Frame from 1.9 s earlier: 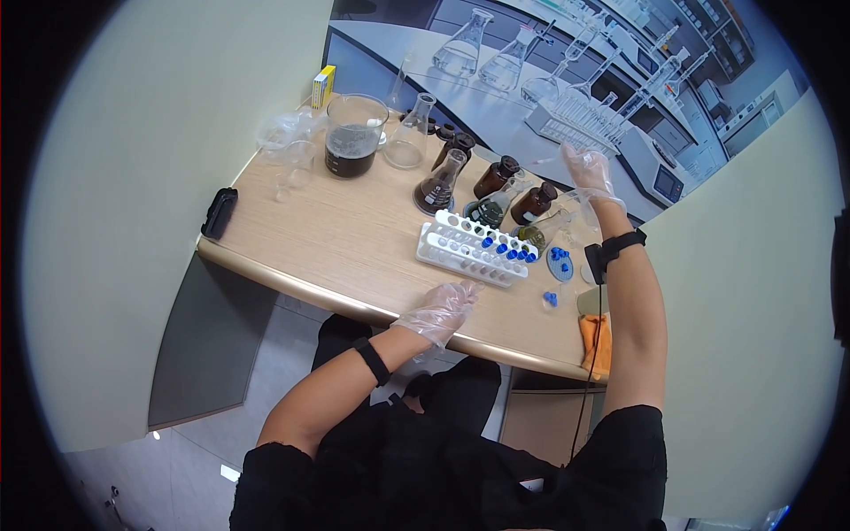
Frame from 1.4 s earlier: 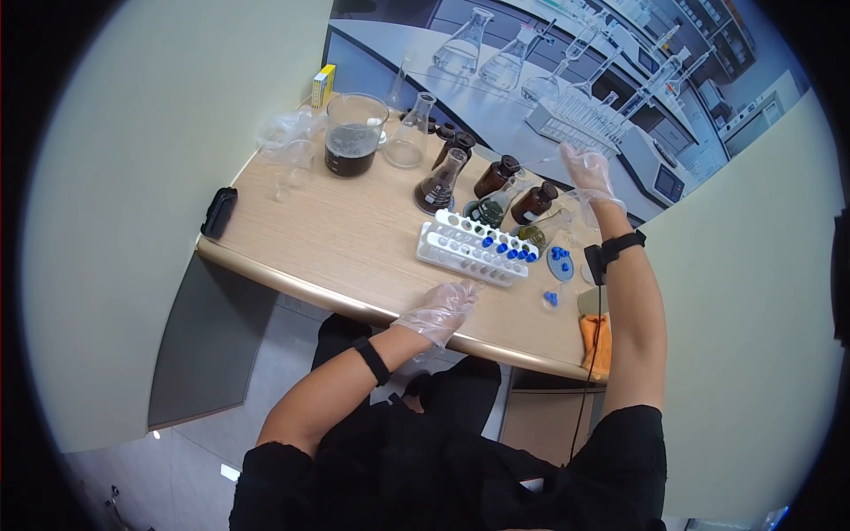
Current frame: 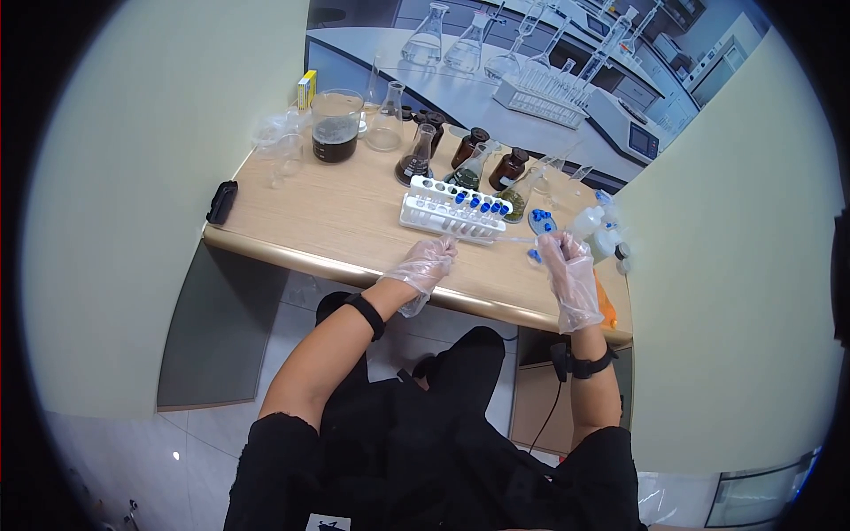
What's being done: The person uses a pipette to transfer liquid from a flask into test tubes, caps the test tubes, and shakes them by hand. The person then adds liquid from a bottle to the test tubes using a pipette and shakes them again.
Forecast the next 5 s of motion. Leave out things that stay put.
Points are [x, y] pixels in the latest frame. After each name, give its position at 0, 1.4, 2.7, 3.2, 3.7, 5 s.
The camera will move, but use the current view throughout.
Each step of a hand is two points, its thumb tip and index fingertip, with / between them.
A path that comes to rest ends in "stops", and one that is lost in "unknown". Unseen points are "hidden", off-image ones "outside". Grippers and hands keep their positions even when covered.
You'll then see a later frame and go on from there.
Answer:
clear plastic pipette: [515, 240] [503, 248] [502, 246] [512, 226] [462, 97] [438, 117]
right hand: [541, 237]/[542, 249] [533, 248]/[537, 270] [535, 246]/[537, 274] [542, 218]/[542, 231] [481, 80]/[493, 94] [442, 111]/[453, 113]

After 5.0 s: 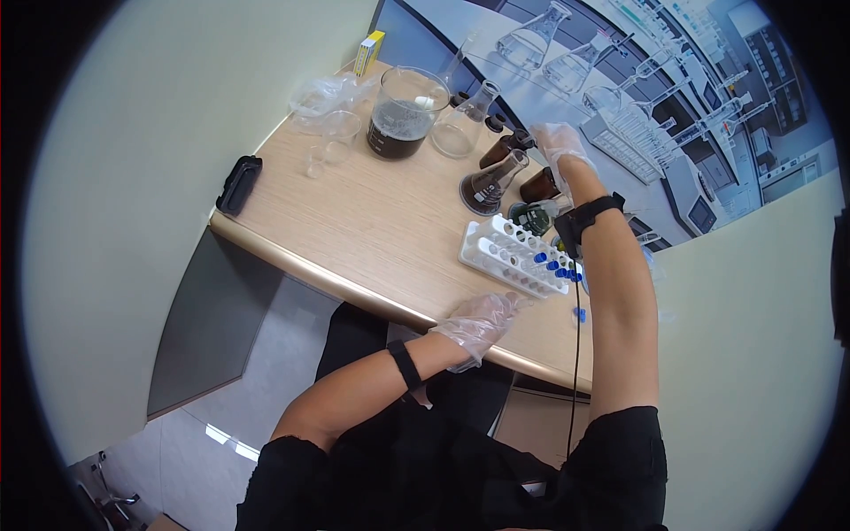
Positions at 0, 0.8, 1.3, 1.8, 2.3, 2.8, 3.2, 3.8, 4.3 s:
clear plastic pipette: [523, 135] [570, 147] [604, 301] [571, 307] [567, 310] [567, 314] [568, 313] [608, 288] [551, 157]
right hand: [531, 132]/[540, 135] [602, 162]/[602, 162] [640, 325]/[627, 331] [613, 330]/[604, 351] [608, 338]/[603, 350] [611, 340]/[602, 360] [613, 340]/[605, 353] [647, 314]/[641, 312] [597, 159]/[596, 152]

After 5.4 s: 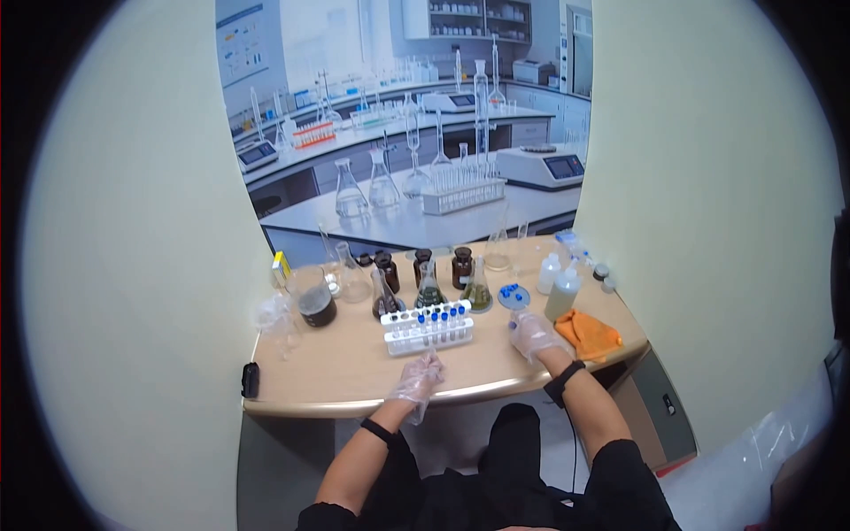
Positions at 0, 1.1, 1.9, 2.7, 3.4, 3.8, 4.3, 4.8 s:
blue test tube cap: hidden hidden hidden hidden [511, 320] [506, 306] [438, 342] [435, 347]
right hand: [513, 326]/[514, 322] [517, 326]/[517, 326] [513, 324]/[516, 326] [514, 320]/[515, 320] [508, 321]/[515, 318] [502, 308]/[505, 307] [439, 347]/[440, 339] [438, 356]/[434, 342]

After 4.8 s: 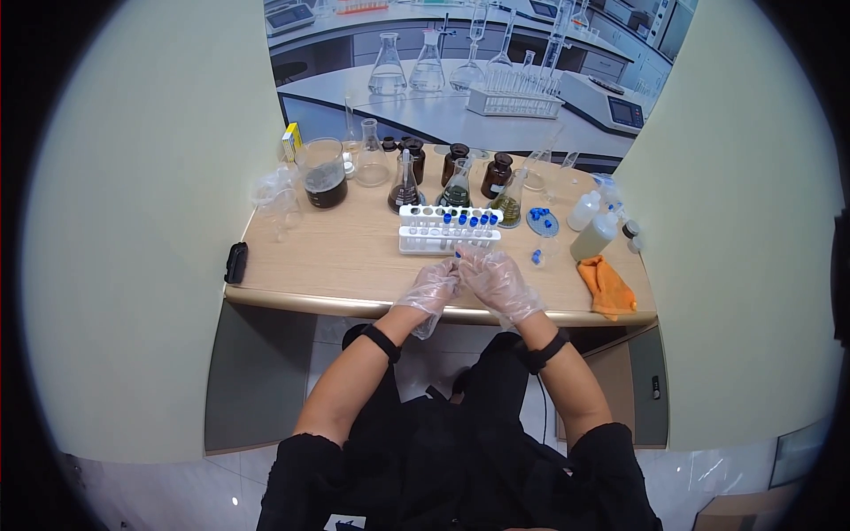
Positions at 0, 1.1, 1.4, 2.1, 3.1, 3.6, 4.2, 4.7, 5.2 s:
clear test tube: [454, 268] [439, 221] [439, 231] hidden [435, 233] stops
blue test tube cap: [457, 255] [441, 204] [443, 216] hidden [438, 215] stops
left hand: [461, 273]/[471, 269] [411, 265]/[427, 283] [392, 263]/[421, 286] [410, 274]/[420, 280] [453, 281]/[456, 283] stops
right hand: [461, 266]/[460, 249] [439, 209]/[443, 198] [435, 221]/[436, 210] [425, 218]/[433, 209] [523, 165]/[536, 170] [517, 167]/[528, 171] [523, 166]/[531, 171] [529, 160]/[540, 164] [535, 157]/[543, 159]

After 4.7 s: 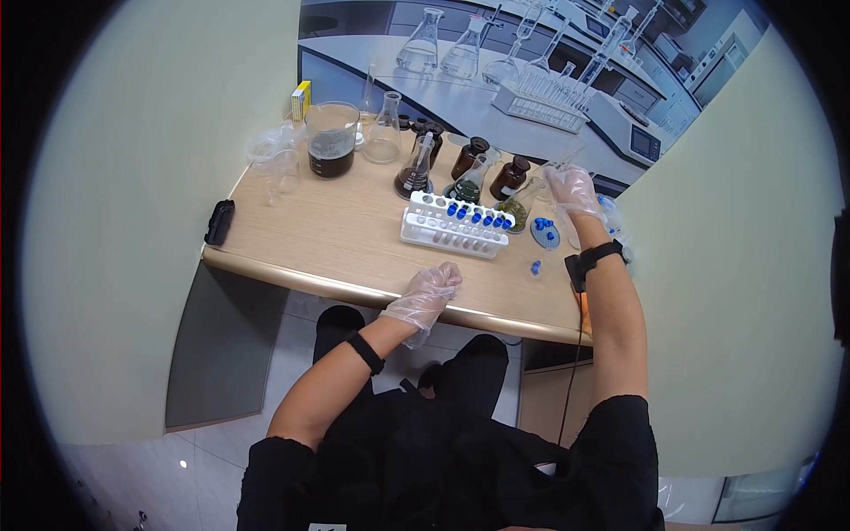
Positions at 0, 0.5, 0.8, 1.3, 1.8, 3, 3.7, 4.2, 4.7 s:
clear plastic pipette: [566, 162] [566, 162] [567, 162] [563, 171] [557, 243] [523, 271] [525, 266] [563, 167] [514, 150]
right hand: [552, 171]/[560, 178] [557, 169]/[563, 173] [559, 168]/[563, 174] [574, 168]/[584, 181] [580, 224]/[576, 243] [542, 245]/[548, 266] [542, 241]/[550, 271] [591, 152]/[594, 168] [532, 156]/[541, 163]

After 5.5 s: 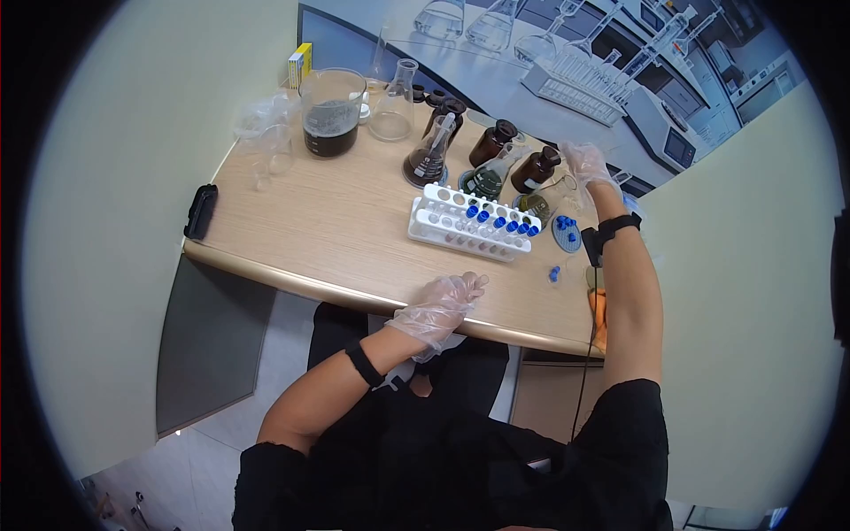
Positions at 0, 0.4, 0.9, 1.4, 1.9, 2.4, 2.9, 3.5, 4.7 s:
clear plastic pipette: [547, 143] [557, 148] [605, 161] [575, 280] [545, 288] [542, 291] [542, 292] [543, 291] [616, 185]
right hand: [562, 146]/[569, 153] [571, 152]/[577, 156] [637, 168]/[641, 173] [612, 281]/[608, 278] [585, 289]/[581, 288] [581, 292]/[580, 294] [582, 293]/[579, 302] [582, 287]/[584, 313] [652, 179]/[649, 193]

